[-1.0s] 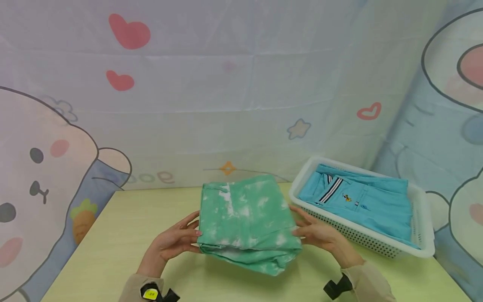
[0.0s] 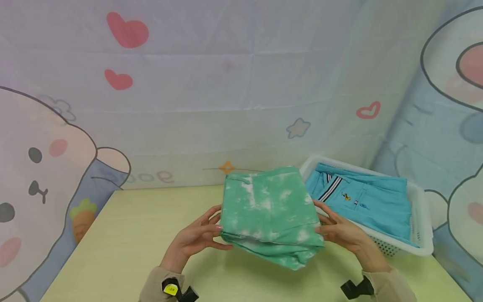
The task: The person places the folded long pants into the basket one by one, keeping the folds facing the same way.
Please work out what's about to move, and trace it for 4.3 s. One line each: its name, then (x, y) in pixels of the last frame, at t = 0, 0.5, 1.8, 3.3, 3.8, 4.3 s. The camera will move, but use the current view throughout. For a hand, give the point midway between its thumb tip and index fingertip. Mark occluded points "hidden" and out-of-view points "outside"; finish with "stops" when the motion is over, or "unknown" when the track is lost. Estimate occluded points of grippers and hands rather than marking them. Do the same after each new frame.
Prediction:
folded green tie-dye pants: (270, 215) (281, 215) (309, 214) (333, 203) (338, 201) (339, 200)
left hand: (224, 212) (233, 211) (261, 205) (283, 191) stops
right hand: (307, 208) (317, 209) (344, 211) (368, 204) unknown

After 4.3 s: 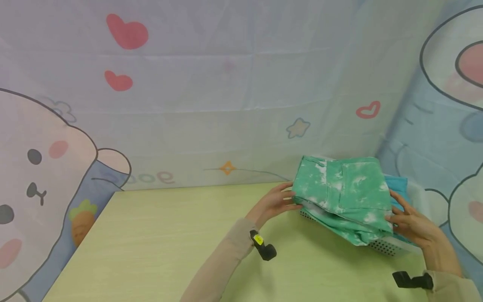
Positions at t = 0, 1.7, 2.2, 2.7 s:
folded green tie-dye pants: (343, 197) (361, 194) (364, 192) hidden
left hand: (291, 186) (306, 181) (311, 180) unknown
right hand: (377, 198) (393, 195) (397, 194) unknown

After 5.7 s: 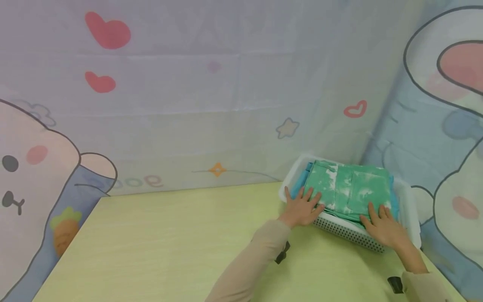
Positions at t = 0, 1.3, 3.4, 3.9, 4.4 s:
right hand: (355, 206) (363, 186) unknown

